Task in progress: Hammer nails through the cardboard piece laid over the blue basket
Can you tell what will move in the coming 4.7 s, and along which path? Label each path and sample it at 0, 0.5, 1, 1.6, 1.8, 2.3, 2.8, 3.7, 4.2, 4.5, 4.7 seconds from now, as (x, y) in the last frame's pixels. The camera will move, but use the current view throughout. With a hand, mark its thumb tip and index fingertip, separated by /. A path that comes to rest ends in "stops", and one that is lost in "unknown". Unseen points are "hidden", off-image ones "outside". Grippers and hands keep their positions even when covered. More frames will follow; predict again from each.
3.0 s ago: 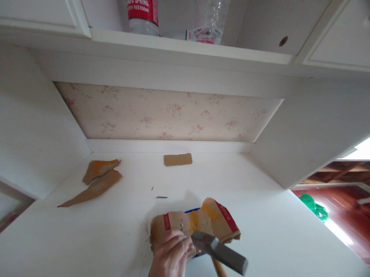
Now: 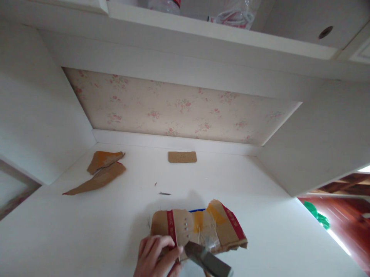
hammer with wooden handle: hidden hidden hidden (231, 186) (223, 189) (217, 194) (214, 197) (212, 196) (211, 195) (211, 196) (210, 198)
large cardboard piece with red stripes: (198, 229) (195, 227) (197, 224) (198, 220) (198, 220) (198, 220) (198, 220) (198, 220) (198, 220) (192, 220) (192, 223)
blue basket: (198, 231) (197, 229) (185, 231) (193, 228) (193, 228) (193, 228) (193, 228) (193, 228) (193, 228) (189, 228) (189, 230)
thin silver nail: hidden hidden hidden hidden hidden hidden (162, 191) (163, 190) (162, 190) (176, 213) (179, 220)
left hand: (173, 254)/(180, 249) (166, 244)/(177, 238) (163, 212)/(174, 205) (149, 190)/(158, 188) (156, 194)/(161, 192) (158, 195)/(162, 200) (157, 195)/(159, 198) (157, 191)/(160, 194) (156, 191)/(157, 189) (167, 211)/(170, 209) (170, 217)/(176, 215)

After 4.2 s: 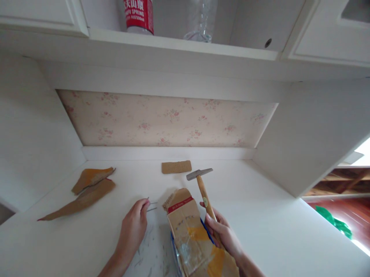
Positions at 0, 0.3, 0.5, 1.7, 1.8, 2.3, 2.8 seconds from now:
large cardboard piece with red stripes: (194, 237) (188, 236) (188, 239) (185, 234) (184, 230) (182, 224) (180, 227)
blue basket: (190, 248) (185, 247) (186, 250) (184, 242) (183, 237) (181, 226) (180, 226)
thin silver nail: (153, 203) (166, 226) (169, 233) hidden hidden hidden hidden
left hand: (146, 204)/(148, 203) (155, 224)/(159, 221) (159, 230)/(165, 227) (176, 203)/(179, 202) (175, 202)/(178, 201) (173, 191)/(175, 192) (175, 193)/(177, 193)
right hand: (206, 212)/(198, 205) (199, 226)/(198, 208) (198, 228)/(197, 208) (196, 218)/(202, 204) (196, 213)/(202, 200) (195, 204)/(199, 200) (194, 204)/(196, 202)

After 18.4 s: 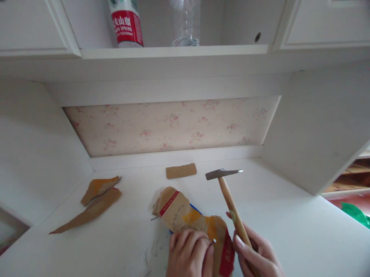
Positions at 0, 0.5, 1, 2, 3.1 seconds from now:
hammer with wooden handle: (233, 212) (238, 211) (253, 209) (261, 210) (254, 210)
large cardboard piece with red stripes: (195, 227) (198, 226) (204, 228) (202, 231) (202, 231)
blue basket: (191, 229) (189, 239) (193, 245) (201, 249) (201, 249)
left hand: (206, 244)/(211, 246) (222, 237)/(225, 244) (224, 241)/(234, 248) (180, 220)/(185, 223) (181, 221)/(186, 224)
right hand: (232, 232)/(223, 218) (236, 232)/(230, 216) (249, 229)/(244, 211) (251, 214)/(248, 204) (245, 213)/(243, 205)

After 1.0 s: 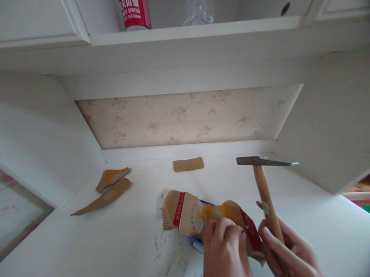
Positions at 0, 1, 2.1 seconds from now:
hammer with wooden handle: (267, 204) (275, 205) (268, 205)
blue basket: (202, 235) (210, 239) (210, 239)
left hand: (234, 233)/(245, 240) (190, 210)/(194, 213) (191, 211)/(196, 214)
right hand: (262, 224)/(255, 206) (264, 209)/(261, 199) (258, 208)/(255, 200)

